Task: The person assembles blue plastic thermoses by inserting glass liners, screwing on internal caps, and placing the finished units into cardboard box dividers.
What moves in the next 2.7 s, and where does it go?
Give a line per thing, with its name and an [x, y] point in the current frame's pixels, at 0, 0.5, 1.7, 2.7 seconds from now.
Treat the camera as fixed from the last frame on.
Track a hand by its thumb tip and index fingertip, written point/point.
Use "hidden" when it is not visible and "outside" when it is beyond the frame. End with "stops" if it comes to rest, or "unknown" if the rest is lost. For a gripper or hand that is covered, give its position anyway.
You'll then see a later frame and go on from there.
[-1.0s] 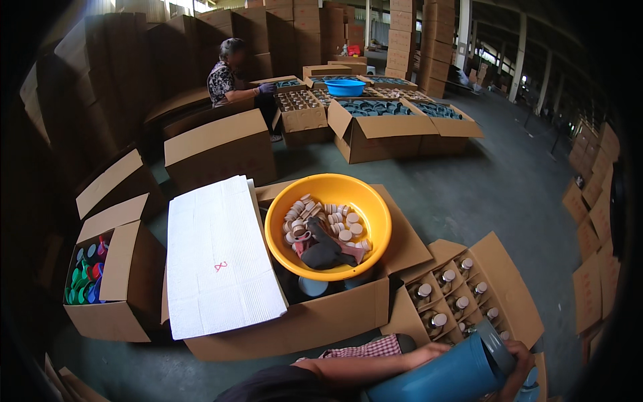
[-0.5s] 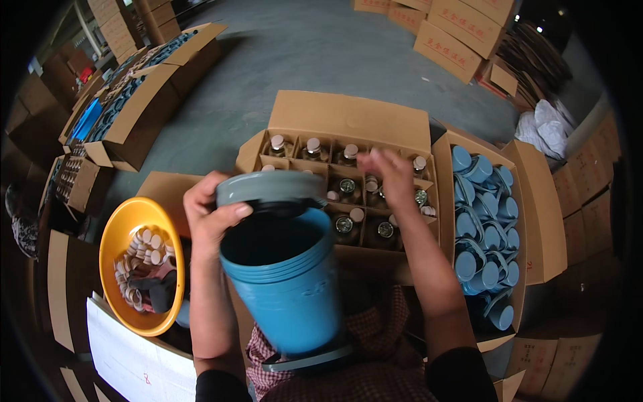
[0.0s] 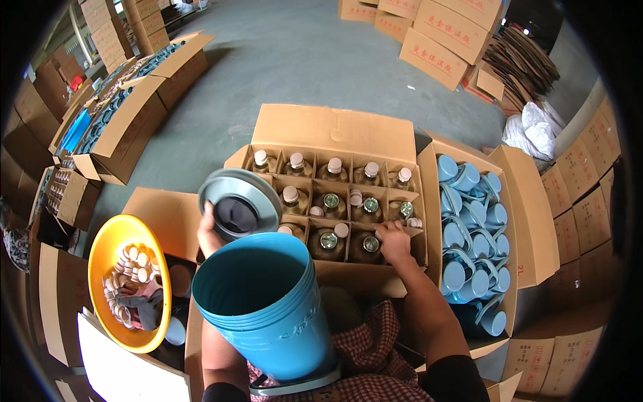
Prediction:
blue plastic thermos shell: [267, 310] [309, 282] [318, 271] [357, 261]
round grey-blue thermos base cap: [239, 205] [279, 211] [288, 208] [309, 175]
silver glass thermos liner: [368, 247] hidden hidden [378, 179]
left hand: [208, 202]/[233, 192] [262, 216]/[271, 224] [272, 215]/[280, 219] [314, 187]/[328, 180]
right hand: [385, 239]/[379, 231] [389, 231]/[390, 227] [367, 235]/[368, 228] [405, 190]/[382, 134]

